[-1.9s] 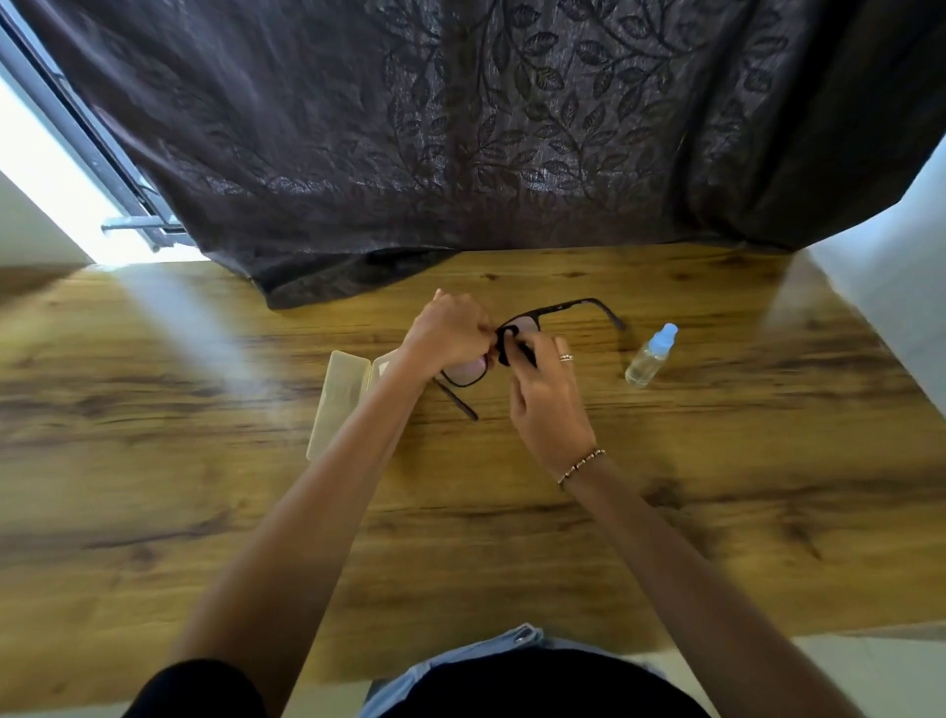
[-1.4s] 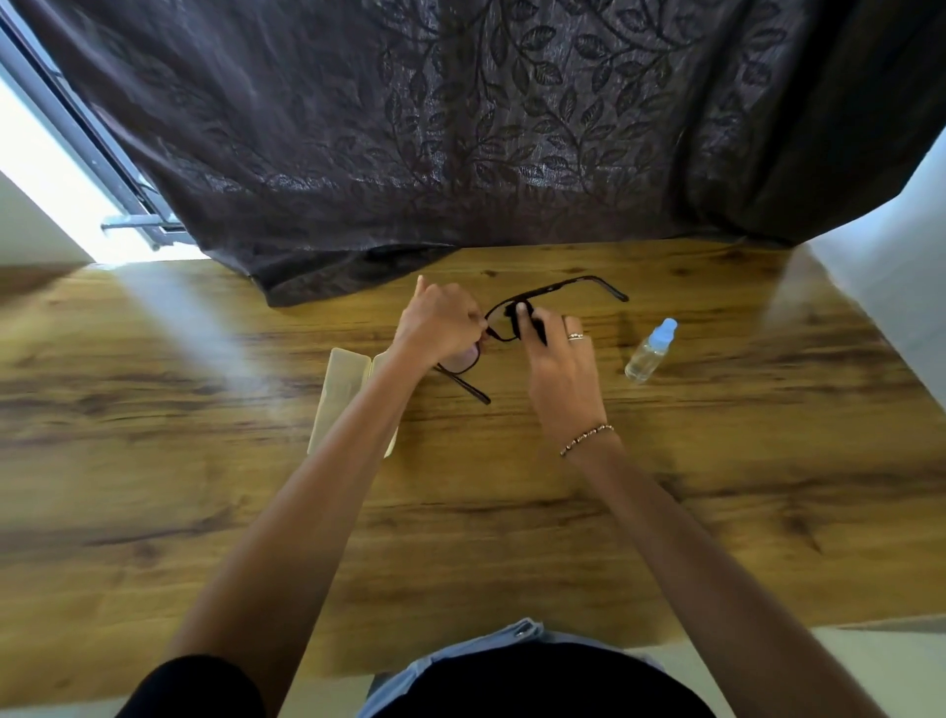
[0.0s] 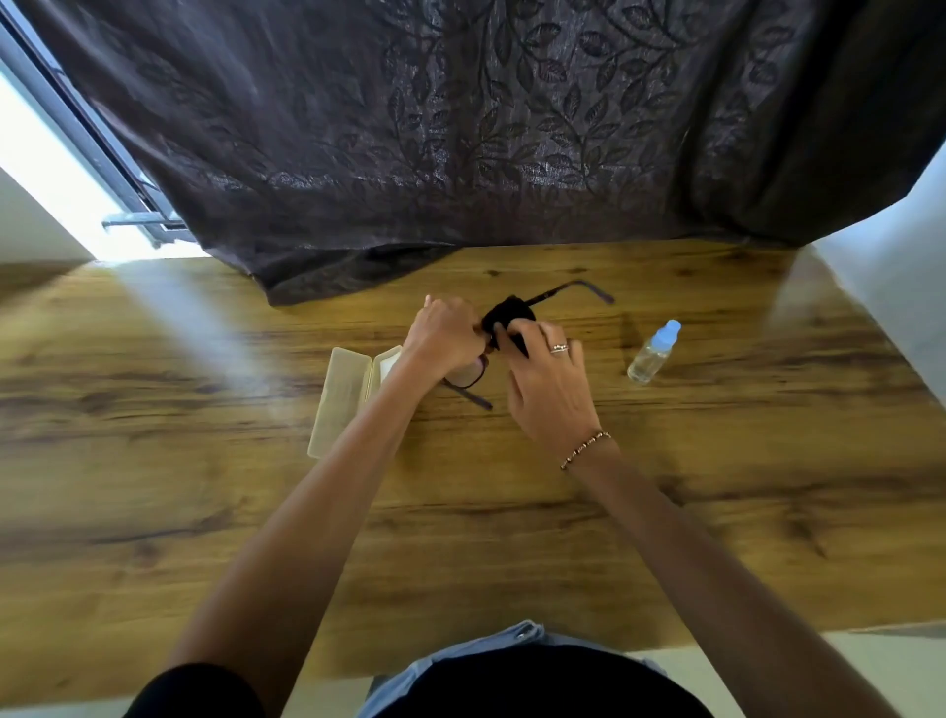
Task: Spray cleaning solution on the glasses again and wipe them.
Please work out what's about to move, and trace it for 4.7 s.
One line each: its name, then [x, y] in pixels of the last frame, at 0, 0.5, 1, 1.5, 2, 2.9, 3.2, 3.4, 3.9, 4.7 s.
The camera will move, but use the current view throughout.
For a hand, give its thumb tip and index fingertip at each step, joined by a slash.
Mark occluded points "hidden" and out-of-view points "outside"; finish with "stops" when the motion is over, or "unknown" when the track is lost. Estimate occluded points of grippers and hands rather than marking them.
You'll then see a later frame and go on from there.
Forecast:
black-framed glasses: [489, 345] [482, 340] [482, 343] [481, 357] [478, 361] [465, 378] [477, 392] [474, 387] [452, 378] [442, 372]
black cleaning cloth: [510, 318] [516, 331] [507, 343] [536, 318] [526, 325] [543, 287] [567, 268] [624, 268] [497, 319] [495, 326]
left hand: [480, 326]/[478, 334] [475, 315]/[475, 327] [477, 319]/[480, 334] [482, 338]/[487, 361] [481, 344]/[487, 363] [485, 322]/[495, 325] [506, 322]/[519, 335] [476, 314]/[483, 325] [476, 291]/[473, 300] [484, 279]/[487, 284]
right hand: [519, 371]/[508, 330] [514, 365]/[516, 340] [520, 341]/[518, 330] [547, 337]/[540, 307] [534, 331]/[528, 307] [548, 297]/[547, 265] [563, 290]/[564, 271] [631, 291]/[631, 266] [504, 315]/[489, 297] [527, 307]/[512, 308]

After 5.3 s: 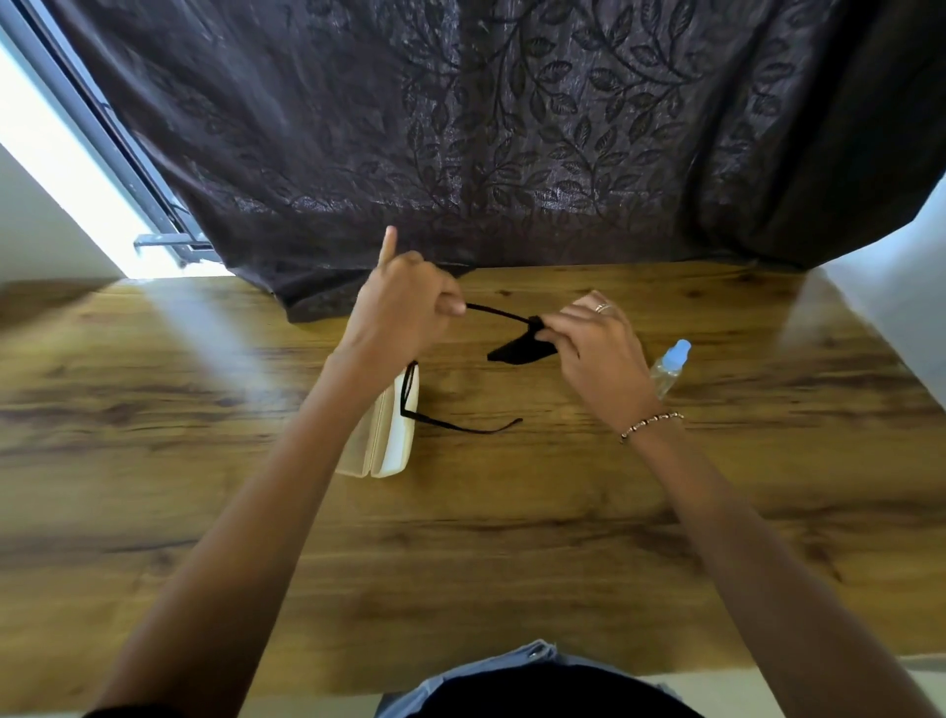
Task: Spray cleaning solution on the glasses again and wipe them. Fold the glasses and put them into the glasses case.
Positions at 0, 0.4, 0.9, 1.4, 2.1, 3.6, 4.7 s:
black-framed glasses: [417, 367] [444, 370] [399, 352] [426, 349] [469, 346] [469, 353] [489, 304]
black cleaning cloth: [525, 345] [502, 334] [523, 396] [467, 412] [496, 377] [504, 329] [569, 391]
left hand: [467, 281]/[463, 286] [485, 284]/[486, 289] [406, 270]/[415, 280] [432, 274]/[430, 281] [490, 359]/[485, 352] [481, 308]/[478, 313] [493, 287]/[479, 278]
right hand: [548, 328]/[537, 329] [530, 316]/[521, 318] [547, 372]/[527, 359] [488, 411]/[466, 393] [508, 366]/[499, 366] [519, 324]/[513, 319] [541, 283]/[527, 309]

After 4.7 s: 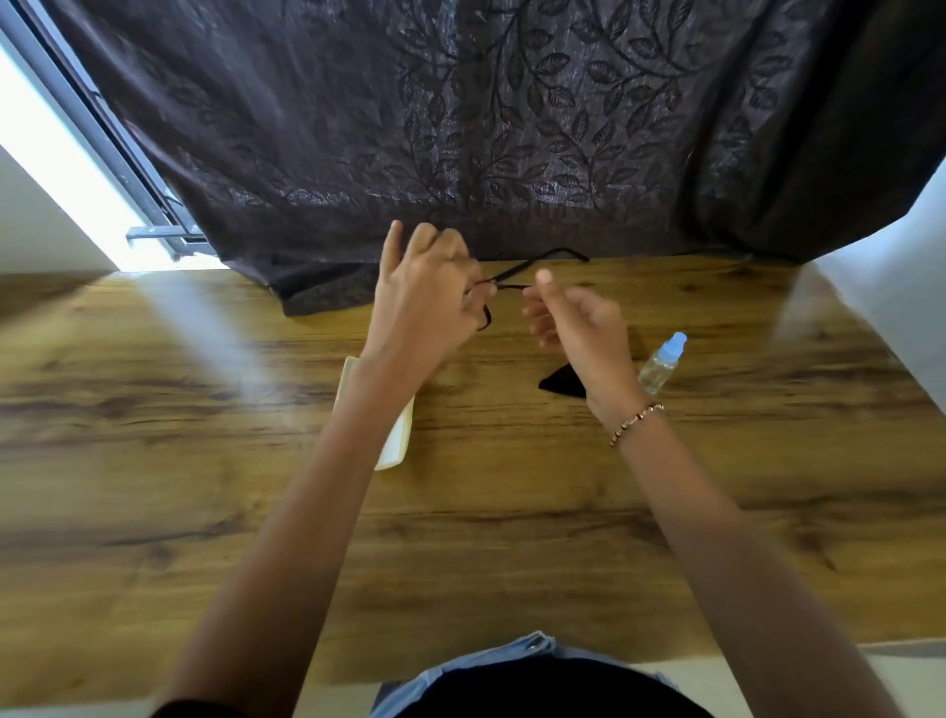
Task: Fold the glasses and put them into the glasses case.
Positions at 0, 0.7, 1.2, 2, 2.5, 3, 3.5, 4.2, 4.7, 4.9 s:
black-framed glasses: [486, 296] [492, 331] [490, 336] [494, 362] [494, 363] [486, 399] [474, 376] [480, 402] [469, 414] [471, 413]
translucent glasses case: [372, 415] [372, 415] [372, 415] [372, 415] [372, 415] [372, 415] [370, 412] [440, 401] [464, 400] [463, 400]
left hand: [491, 279]/[477, 270] [416, 286]/[384, 252] [426, 301]/[424, 298] [440, 330]/[443, 323] [443, 346]/[450, 341] [436, 363]/[444, 363] [349, 391]/[313, 374] [421, 375]/[418, 364] [453, 373]/[450, 359] [455, 371]/[454, 359]
right hand: [539, 275]/[525, 301] [544, 292]/[533, 304] [549, 315]/[563, 294] [526, 352]/[525, 344] [528, 351]/[530, 349] [508, 393]/[503, 383] [503, 379]/[496, 378] [501, 380]/[495, 384] [491, 398]/[490, 393] [491, 396]/[490, 392]

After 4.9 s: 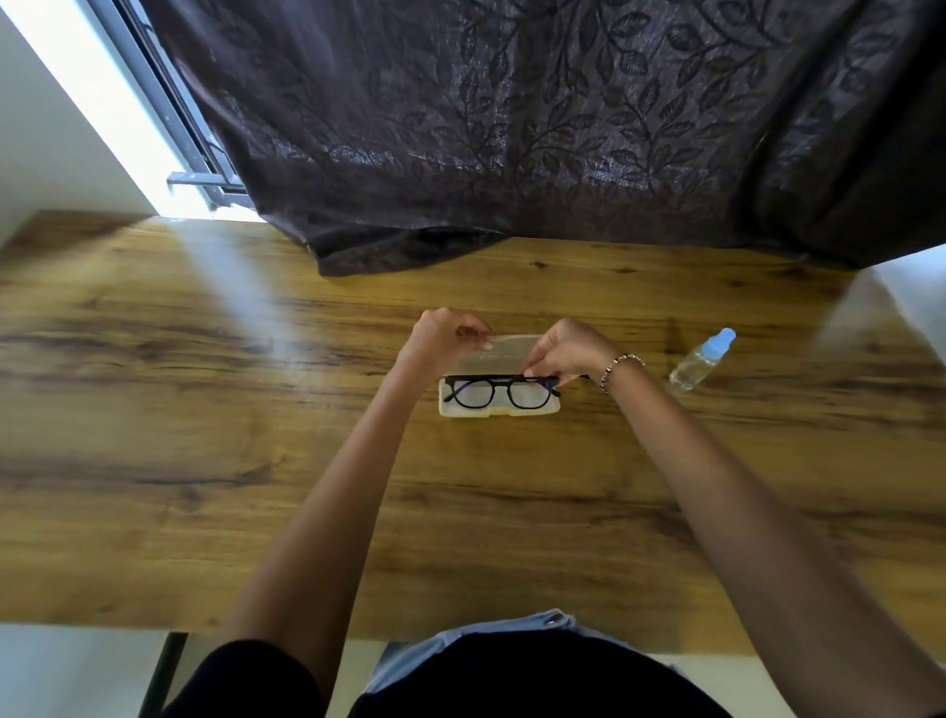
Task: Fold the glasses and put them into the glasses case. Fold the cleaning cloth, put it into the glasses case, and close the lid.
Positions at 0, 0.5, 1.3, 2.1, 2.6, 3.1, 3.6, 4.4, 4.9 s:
black cleaning cloth: [609, 371] [609, 371] [609, 371] [609, 371] [609, 371] [609, 371] [609, 371] [600, 340] [591, 299]
left hand: [490, 347]/[489, 334] [478, 332]/[488, 329] [474, 334]/[487, 330] [470, 336]/[484, 329] [466, 336]/[484, 328] [471, 341]/[486, 331] [486, 332]/[486, 316] [479, 308]/[481, 303] [564, 287]/[562, 299]
right hand: [523, 376]/[523, 371] [525, 381]/[519, 379] [520, 381]/[521, 375] [481, 372]/[478, 362] [484, 382]/[475, 373] [487, 377]/[478, 373] [588, 326]/[582, 320] [604, 327]/[613, 322] [583, 307]/[586, 283]

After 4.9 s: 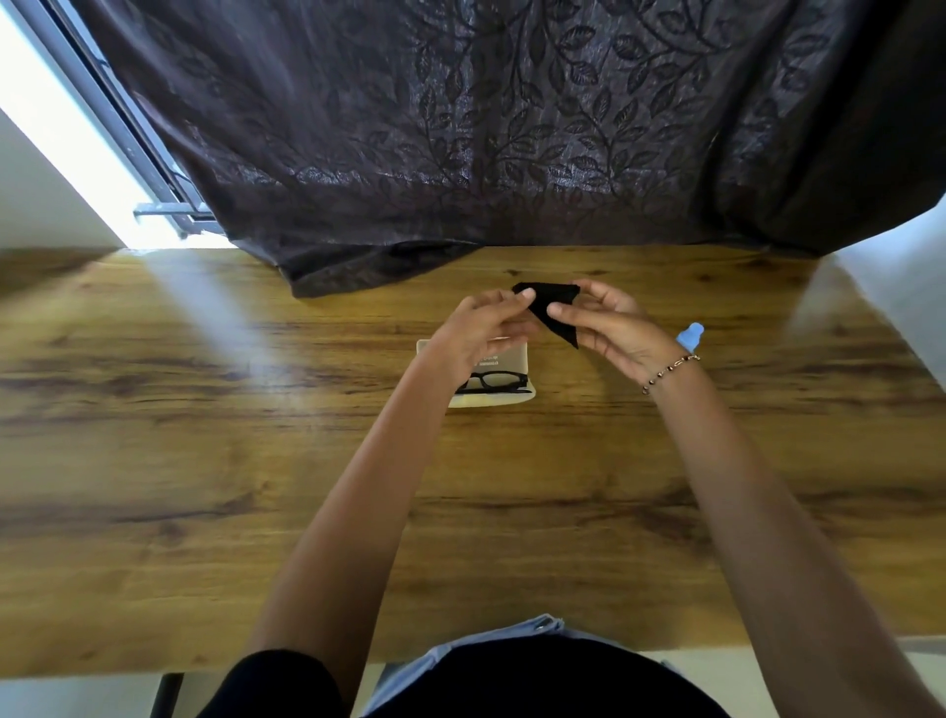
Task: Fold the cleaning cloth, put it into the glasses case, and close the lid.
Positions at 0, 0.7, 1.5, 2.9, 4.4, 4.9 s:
black cleaning cloth: [550, 306] [551, 294] [532, 319] [515, 312] [514, 304] [509, 302]
left hand: [533, 293]/[533, 305] [524, 289]/[527, 283] [512, 298]/[512, 297] [497, 278]/[502, 286] [491, 290]/[495, 284] [484, 298]/[491, 286]
right hand: [553, 312]/[555, 288] [560, 280]/[552, 282] [550, 313]/[552, 291] [538, 298]/[541, 278] [535, 299]/[534, 277] [534, 301]/[528, 287]

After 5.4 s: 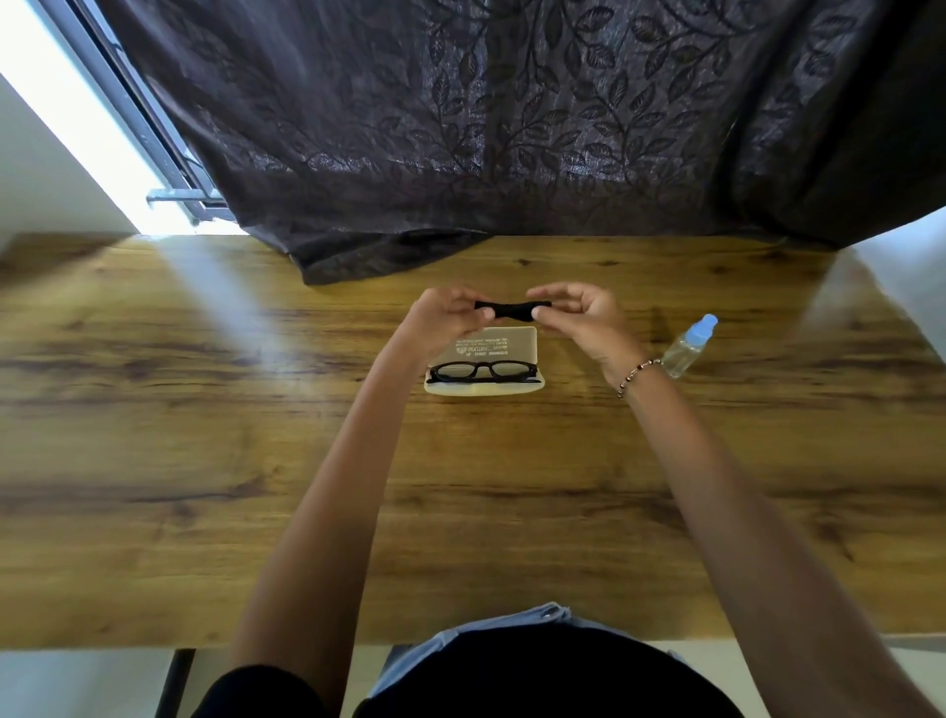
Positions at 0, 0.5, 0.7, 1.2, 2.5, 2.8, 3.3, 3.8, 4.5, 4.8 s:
black cleaning cloth: [511, 311] [483, 362] [483, 362] [490, 364] [504, 367] [504, 367] hidden hidden hidden hidden
translucent glasses case: [483, 361] [483, 361] [483, 361] [492, 359] [494, 358] [491, 371] [490, 379] [491, 388] stops
left hand: [492, 315]/[492, 303] [466, 332]/[456, 331] [431, 317]/[416, 318] [441, 321]/[444, 320] [442, 331]/[445, 318] [436, 351]/[444, 331] [434, 385]/[440, 359] [468, 405]/[462, 354] [464, 403]/[464, 358] [467, 404]/[467, 363]
right hand: [532, 313]/[530, 292] [500, 357]/[495, 356] [501, 359]/[496, 358] [504, 361]/[505, 357] [533, 333]/[524, 325] [532, 353]/[525, 342] [525, 388]/[521, 367] [524, 406]/[518, 358] [521, 412]/[516, 358] [522, 415]/[513, 365]

